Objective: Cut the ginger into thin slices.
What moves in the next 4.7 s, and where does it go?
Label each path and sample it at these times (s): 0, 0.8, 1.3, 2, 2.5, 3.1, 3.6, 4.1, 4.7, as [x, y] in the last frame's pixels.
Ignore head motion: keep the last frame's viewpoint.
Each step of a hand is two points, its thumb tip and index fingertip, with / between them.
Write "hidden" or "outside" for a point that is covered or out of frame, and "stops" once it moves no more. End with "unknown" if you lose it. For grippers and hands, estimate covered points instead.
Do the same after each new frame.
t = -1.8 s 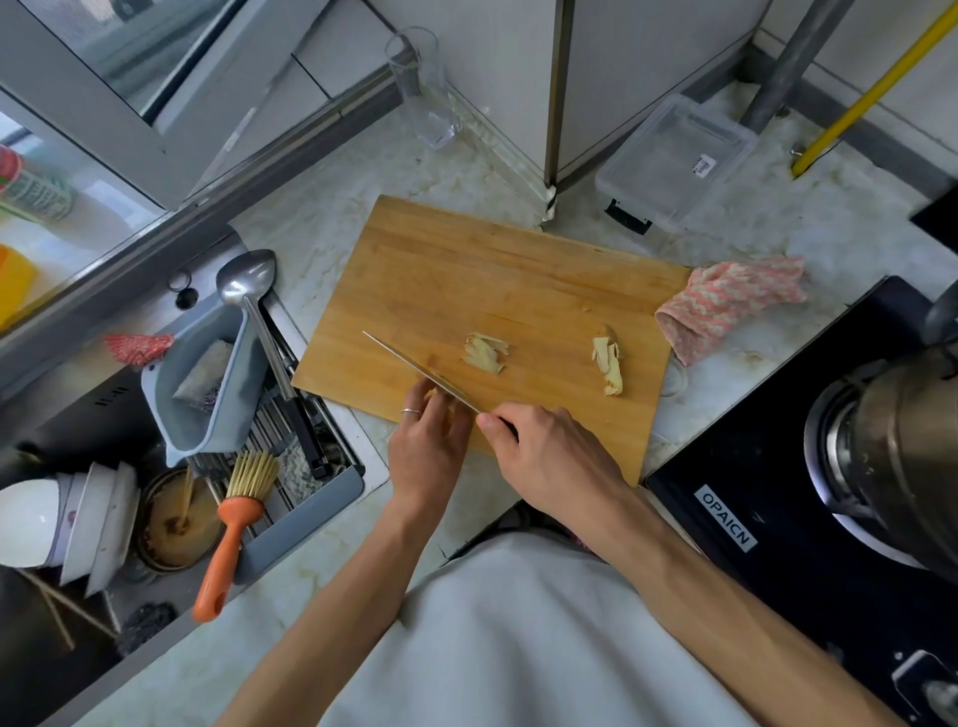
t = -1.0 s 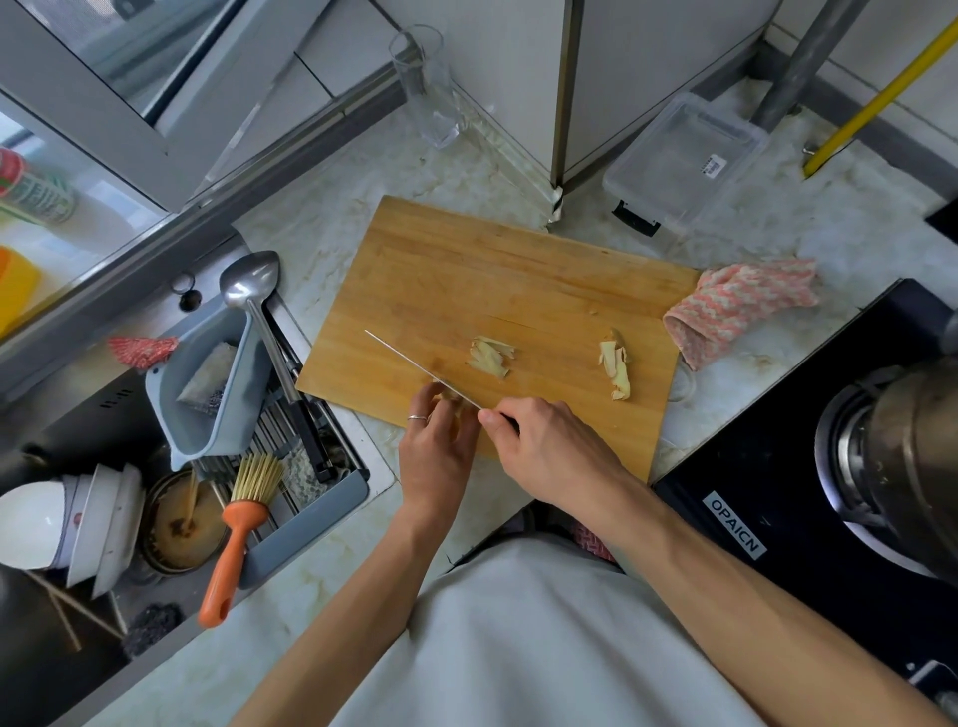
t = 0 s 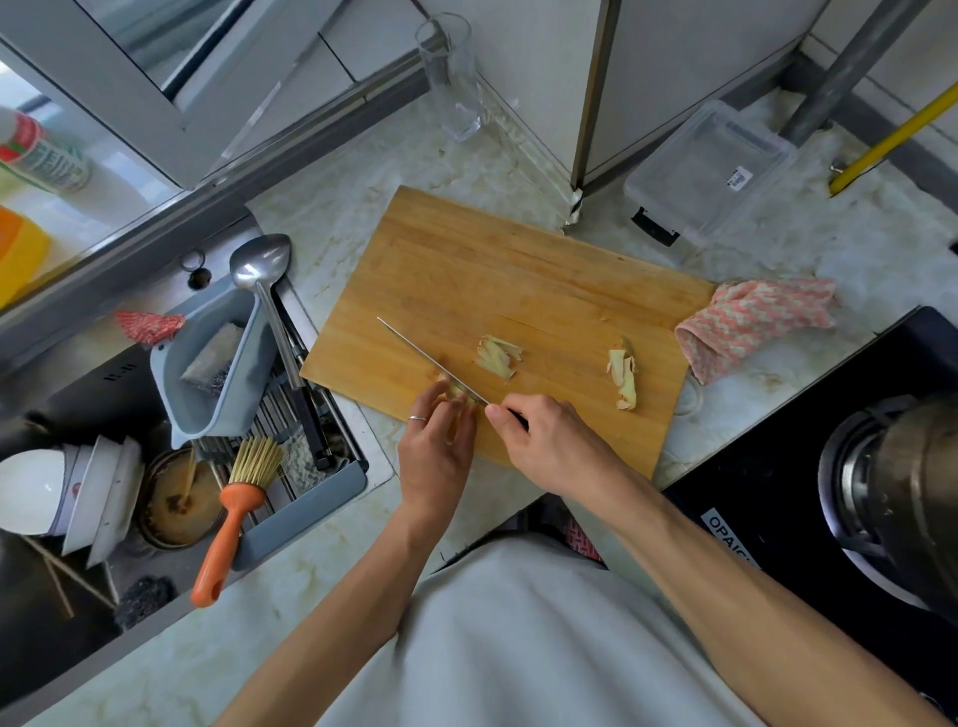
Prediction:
right hand: [488, 404]/[516, 440] [490, 417]/[509, 438] [495, 403]/[515, 435] [494, 421]/[520, 449] [487, 420]/[511, 449] [482, 408]/[513, 442] [487, 405]/[513, 437] [481, 419]/[501, 442] [487, 410]/[508, 422]

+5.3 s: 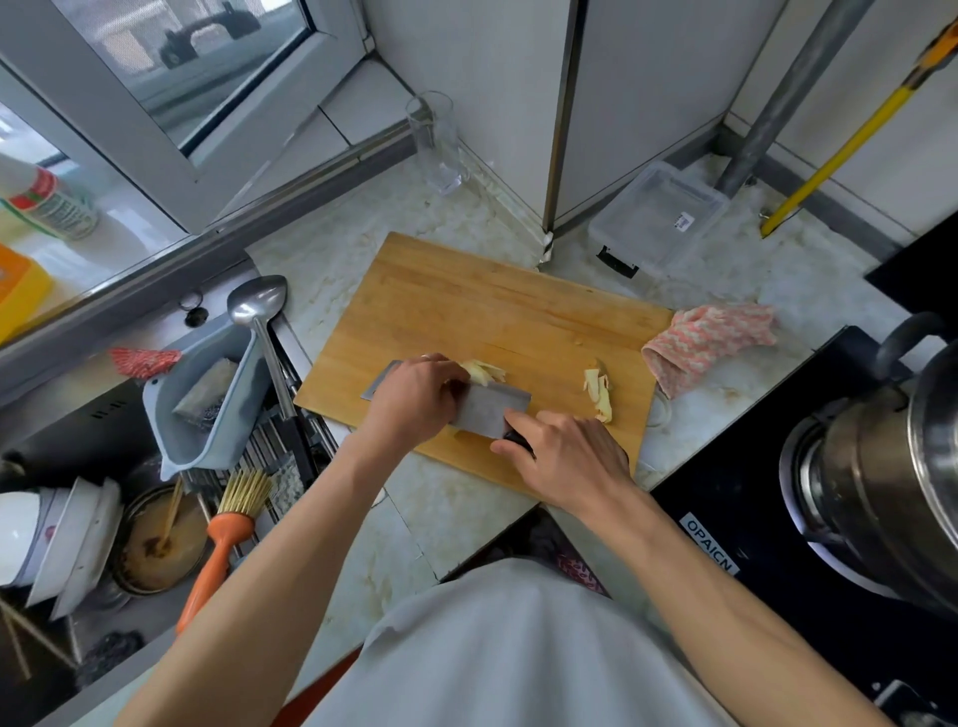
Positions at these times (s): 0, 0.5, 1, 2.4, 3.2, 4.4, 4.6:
kitchen cleaver with dark handle: [479, 408] [479, 405] [480, 363] [435, 410] [439, 400] [431, 397] [429, 401]
left hand: [435, 388]/[464, 377] [422, 398]/[457, 382] [402, 396]/[418, 367] [454, 439]/[446, 426] [453, 437]/[451, 430] [450, 433]/[454, 442] [442, 442]/[445, 455]
right hand: [492, 442]/[515, 425] [498, 434]/[525, 426] [522, 401]/[522, 430] [469, 437]/[484, 459] [472, 431]/[496, 465] [460, 425]/[488, 453] [457, 429]/[481, 454]

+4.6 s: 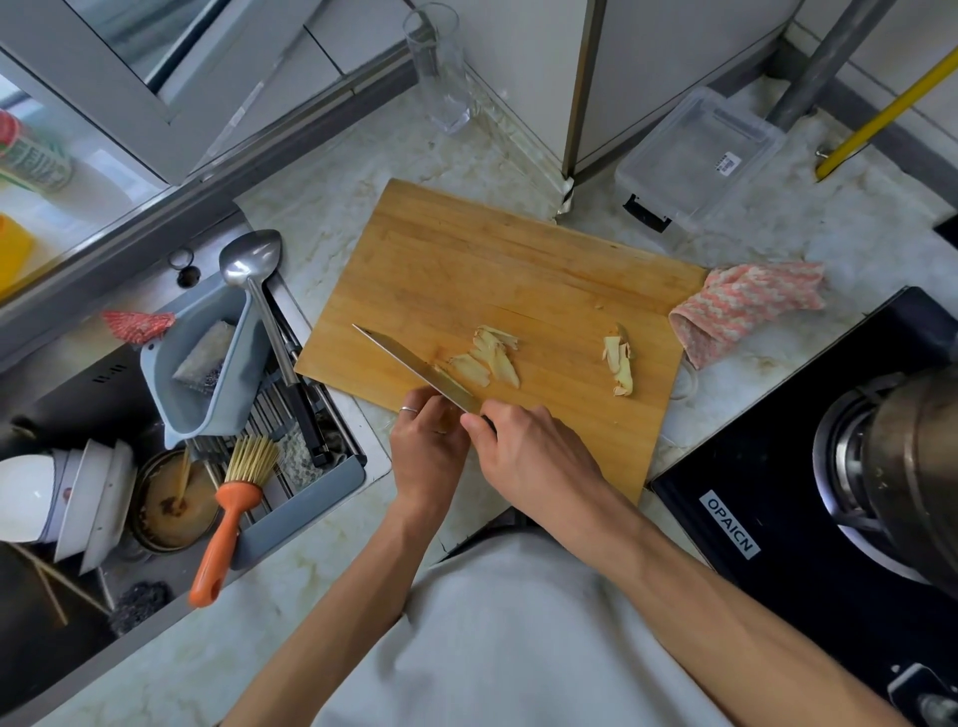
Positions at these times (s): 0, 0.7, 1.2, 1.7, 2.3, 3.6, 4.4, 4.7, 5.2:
left hand: [449, 419]/[453, 431] [457, 410]/[456, 407] stops
right hand: [464, 410]/[491, 436] [472, 404]/[501, 436] [474, 404]/[502, 437] [475, 413]/[500, 429] [481, 401]/[502, 425] [481, 417]/[511, 440] [478, 407]/[503, 433] [469, 411]/[493, 432] [473, 409]/[494, 432]

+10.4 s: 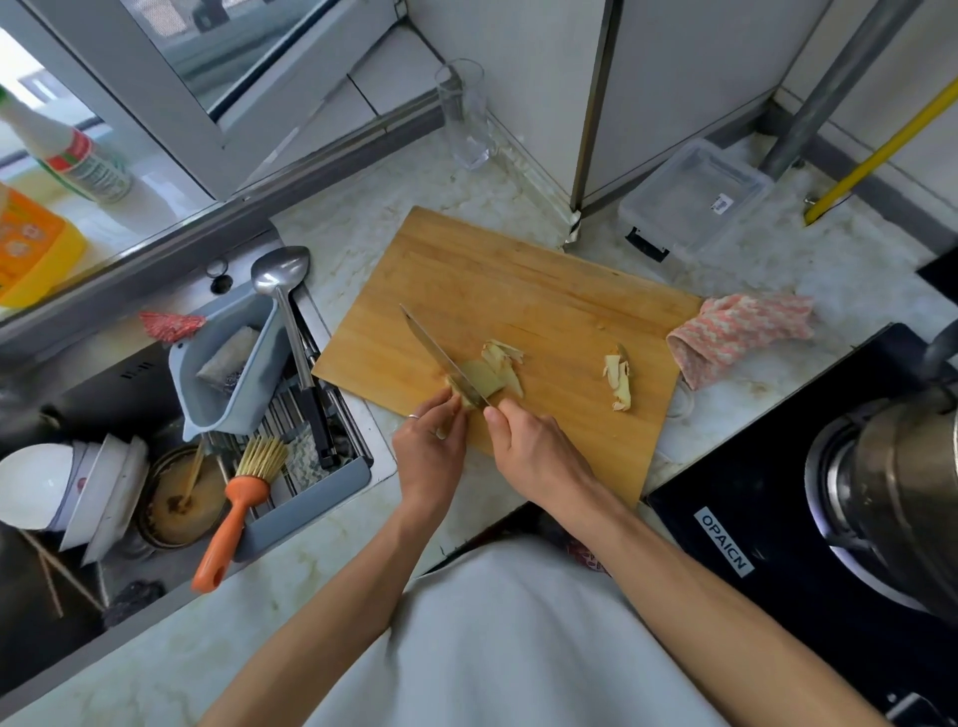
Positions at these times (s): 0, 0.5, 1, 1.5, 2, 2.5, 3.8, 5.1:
kitchen cleaver with dark handle: [454, 369] [444, 377] [452, 376] [473, 378] [485, 391] [481, 367] [421, 392] [422, 385]
peeled ginger chunk: [460, 393] [457, 396] [456, 392] [448, 406] [448, 406] [448, 406] [433, 400] [435, 402]
left hand: [462, 411]/[457, 395] [460, 415]/[463, 402] [462, 411]/[461, 398] [441, 364]/[439, 380] [442, 355]/[479, 330] [440, 406]/[430, 398] [436, 429]/[440, 424] [440, 425]/[444, 428]
right hand: [487, 408]/[504, 436] [471, 415]/[489, 430] [491, 414]/[510, 439] [486, 413]/[516, 407] [497, 420]/[529, 417] [511, 394]/[526, 434] [454, 418]/[482, 447] [458, 413]/[488, 445]

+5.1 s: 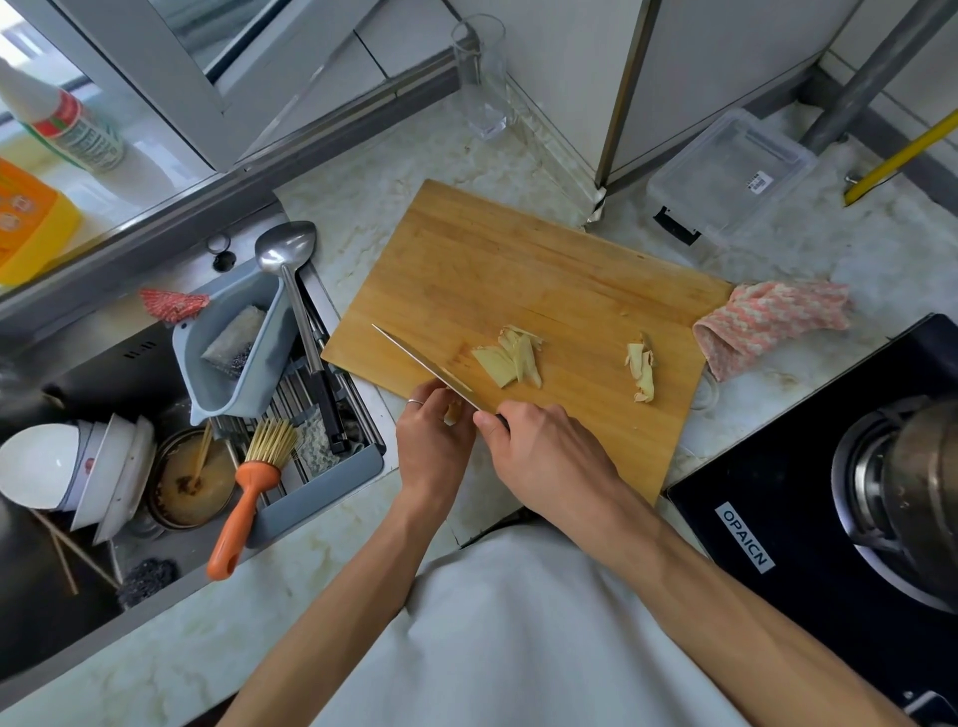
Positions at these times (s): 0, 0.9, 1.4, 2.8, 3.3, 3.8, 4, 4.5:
kitchen cleaver with dark handle: [442, 378] [445, 377] [437, 370] [430, 370] [430, 364] [439, 375] [437, 372] [456, 354]
right hand: [479, 408]/[510, 441] [475, 408]/[505, 435] [471, 399]/[497, 427] [463, 399]/[487, 425] [457, 396]/[480, 422] [463, 411]/[492, 435] [461, 408]/[485, 430] [488, 388]/[514, 424]

